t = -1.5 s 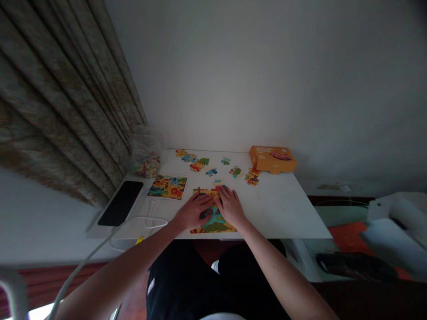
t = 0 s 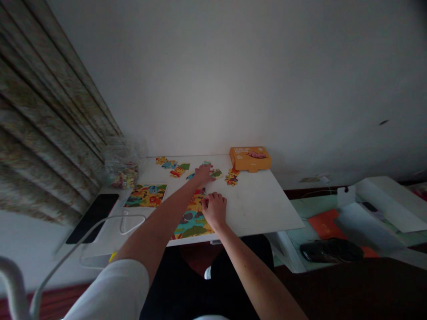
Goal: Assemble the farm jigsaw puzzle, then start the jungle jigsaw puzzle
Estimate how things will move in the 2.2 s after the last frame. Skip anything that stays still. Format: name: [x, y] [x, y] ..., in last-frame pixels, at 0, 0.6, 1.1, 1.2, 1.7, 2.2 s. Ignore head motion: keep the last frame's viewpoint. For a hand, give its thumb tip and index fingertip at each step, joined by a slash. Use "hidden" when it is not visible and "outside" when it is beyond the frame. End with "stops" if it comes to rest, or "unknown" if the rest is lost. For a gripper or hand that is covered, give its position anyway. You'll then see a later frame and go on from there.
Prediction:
pale green and red jigsaw piece: hidden [205, 166] [197, 166] [198, 171] [197, 190] [197, 191]
right hand: [205, 199]/[206, 201] [204, 199]/[205, 201] [204, 198]/[206, 195] [204, 197]/[207, 190] [204, 200]/[201, 197] [202, 200]/[203, 194]

